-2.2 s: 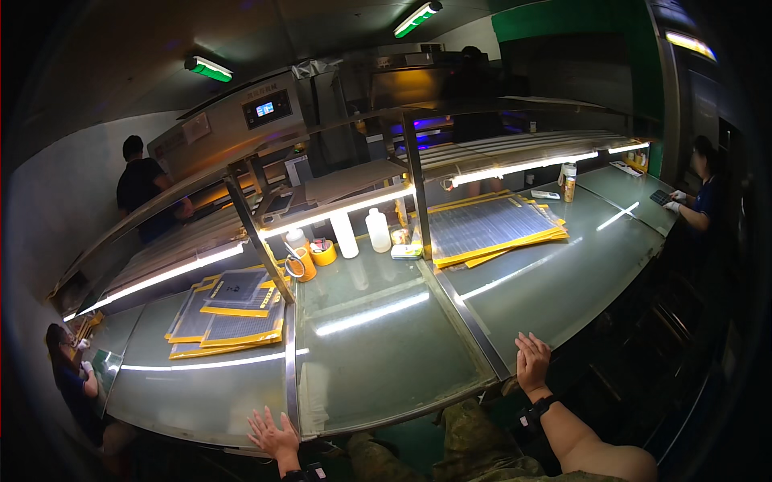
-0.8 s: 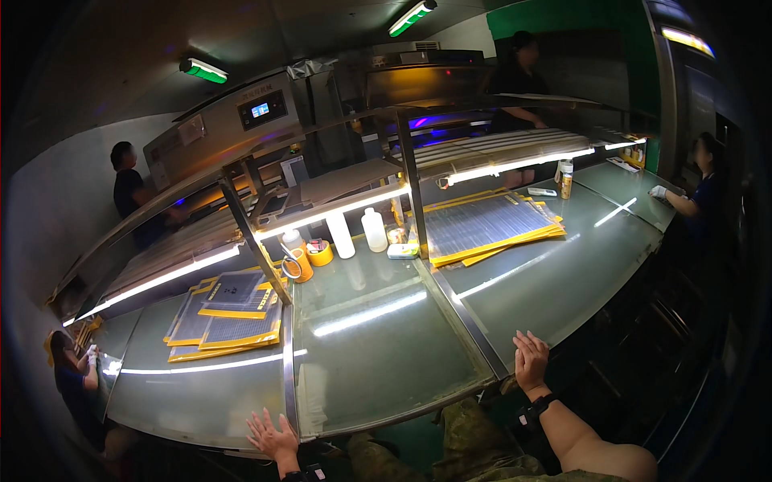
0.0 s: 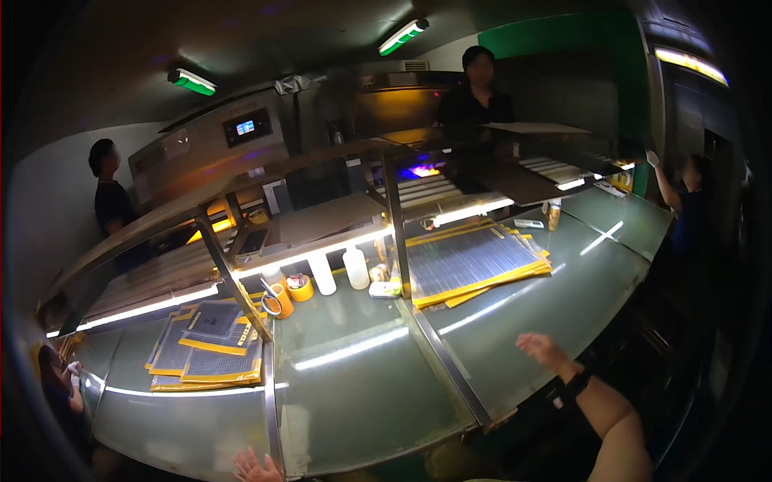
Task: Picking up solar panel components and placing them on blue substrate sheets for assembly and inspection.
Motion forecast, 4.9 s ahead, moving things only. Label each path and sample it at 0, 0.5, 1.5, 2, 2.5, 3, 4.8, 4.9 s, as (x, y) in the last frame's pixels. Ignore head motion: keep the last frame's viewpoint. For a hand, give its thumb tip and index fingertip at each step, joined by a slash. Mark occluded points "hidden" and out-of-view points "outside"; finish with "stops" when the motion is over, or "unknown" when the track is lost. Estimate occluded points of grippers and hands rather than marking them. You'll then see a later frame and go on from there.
long blue substrate panel: (507, 181) (455, 197) (607, 329) (548, 340) (539, 331) stops
left hand: (269, 460)/(250, 456) (270, 461)/(246, 456) (260, 459)/(240, 453) (267, 418)/(249, 408) (360, 358)/(349, 343) (331, 413)/(317, 400) outside outside
right hand: (521, 341)/(517, 338) (486, 209)/(477, 212) (650, 396)/(649, 383) (575, 401)/(562, 386) unknown

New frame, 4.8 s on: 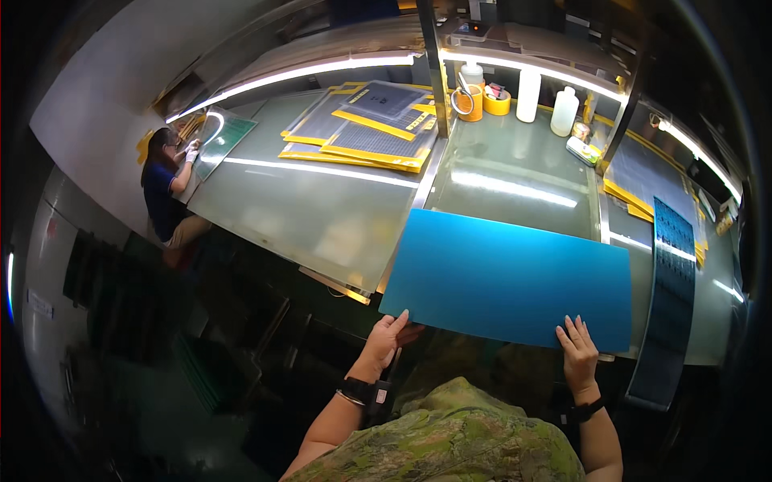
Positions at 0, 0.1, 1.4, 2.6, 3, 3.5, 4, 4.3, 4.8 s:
long dark patterned film: (667, 301) (667, 301) (667, 301) (732, 287) (650, 301) (559, 263) (497, 270) stops
long blue substrate panel: (507, 280) (514, 280) (525, 187) (505, 268) stops
left hand: (405, 312)/(413, 317) (409, 309)/(415, 313) (486, 104)/(479, 109) (630, 356)/(648, 311) (598, 233)/(608, 252) (486, 191)/(481, 187) (352, 252)/(348, 251) (347, 250)/(346, 250) (365, 263)/(356, 262)
right hand: (570, 341)/(562, 330) (571, 343)/(563, 332) (617, 397)/(623, 393) unknown

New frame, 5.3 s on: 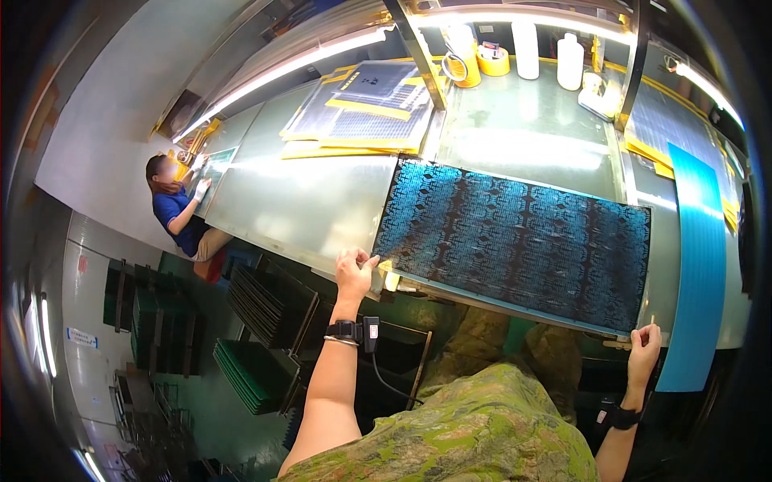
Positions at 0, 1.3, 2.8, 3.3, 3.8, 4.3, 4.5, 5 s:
long blue substrate panel: (698, 265) (698, 265) (698, 265) (698, 265) (698, 265) (698, 265) (698, 265) (677, 270)
long dark patterned film: (516, 243) (520, 246) (523, 275) (519, 284) hidden hidden hidden hidden
long blue substrate panel: (516, 246) (522, 244) (526, 276) (520, 285) hidden hidden hidden hidden
left hand: (376, 260)/(365, 261) (385, 266)/(389, 247) (389, 259)/(368, 235) (359, 274)/(369, 274) (565, 134)/(578, 93) (532, 277)/(541, 254) (504, 284)/(511, 260) (498, 303)/(496, 245)
right hand: (636, 333)/(642, 337) (635, 225)/(637, 202) (614, 388)/(628, 360) (629, 351)/(623, 334) unknown

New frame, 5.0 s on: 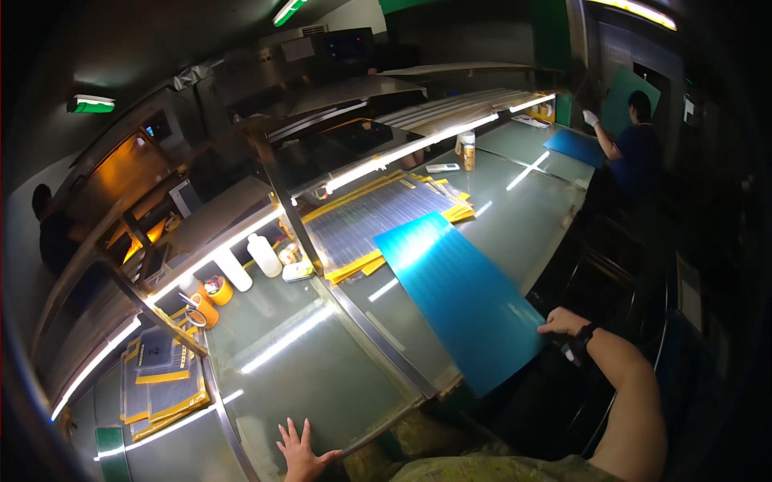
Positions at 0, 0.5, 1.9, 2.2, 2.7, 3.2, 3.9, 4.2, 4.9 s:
long blue substrate panel: (458, 295) (449, 338) hidden hidden (694, 402) (688, 404) hidden hidden hidden
square blue substrate panel: hidden hidden hidden hidden hidden hidden hidden (318, 150) (368, 160)
left hand: (343, 455)/(306, 424) (343, 460)/(311, 422) (329, 445)/(321, 422) (328, 444)/(320, 420) (328, 446)/(319, 421) (326, 447)/(317, 424) (327, 455)/(317, 430) (324, 478)/(313, 450) (325, 478)/(314, 456)
right hand: (538, 333)/(548, 329) (488, 370)/(483, 368) unknown

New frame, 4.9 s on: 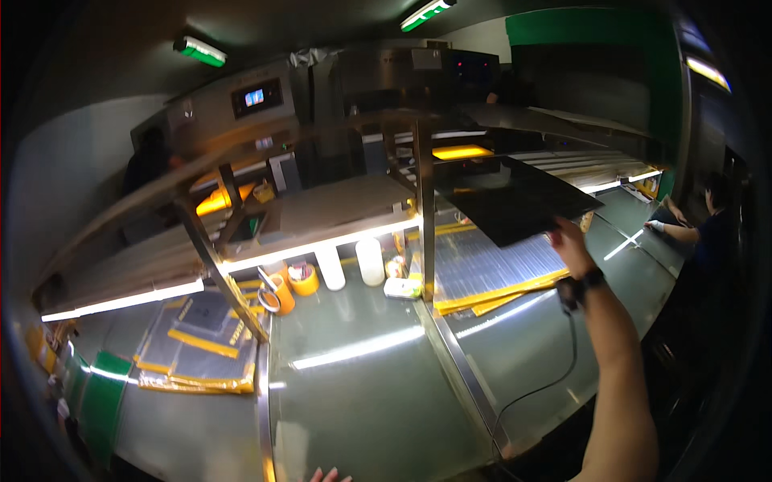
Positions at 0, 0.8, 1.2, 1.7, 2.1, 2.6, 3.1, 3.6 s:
square blue substrate panel: (513, 196) (543, 359) (550, 363) stops
square black grid film: (513, 196) (543, 360) (550, 363) stops
square blue substrate panel: hidden hidden hidden hidden hidden hidden outside (378, 470)
left hand: outside/(345, 481) outside unknown
right hand: (550, 219)/(545, 219) (591, 393)/(581, 396) (583, 375)/(569, 383) (586, 407)/(571, 425) (507, 451)/(497, 455) (473, 471)/(460, 468) (537, 462)/(529, 462) (531, 461)/(538, 441)

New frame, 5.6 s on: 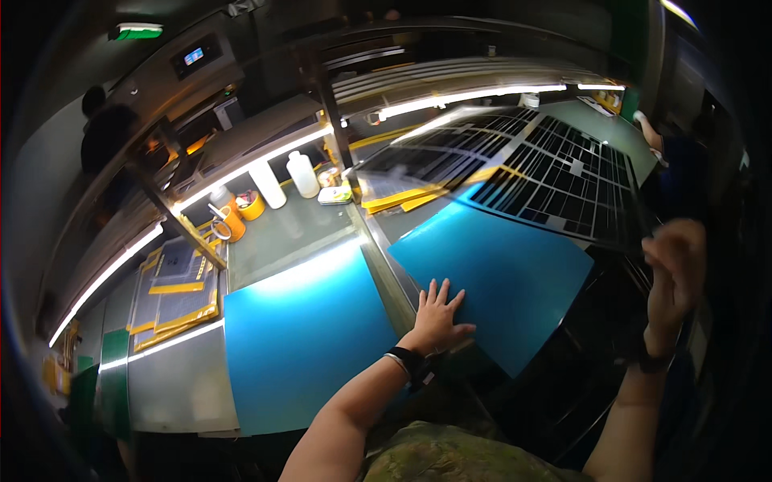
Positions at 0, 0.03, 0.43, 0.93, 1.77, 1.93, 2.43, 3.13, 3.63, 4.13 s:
square blue substrate panel: (495, 280) (505, 261) stops
square black grid film: (513, 169) (514, 172) (446, 306) (317, 347) (319, 345) (317, 339) (326, 338) (325, 347) (334, 347) (343, 351)
left hand: (472, 328)/(463, 287) (473, 325)/(464, 286) (355, 319)/(365, 329) (247, 414)/(242, 403) (244, 417)/(243, 417) (238, 418)/(238, 416) (251, 419)/(245, 415) (256, 433)/(254, 418) (257, 429)/(252, 412) (256, 311)/(242, 297)
right hand: (656, 249)/(653, 241) (660, 262)/(657, 254) (564, 350)/(566, 335) (430, 383)/(438, 386) (427, 383)/(436, 385) (429, 382)/(438, 384) (438, 379)/(446, 380) (422, 362)/(406, 335) (382, 268)/(380, 243) (386, 271)/(383, 246)

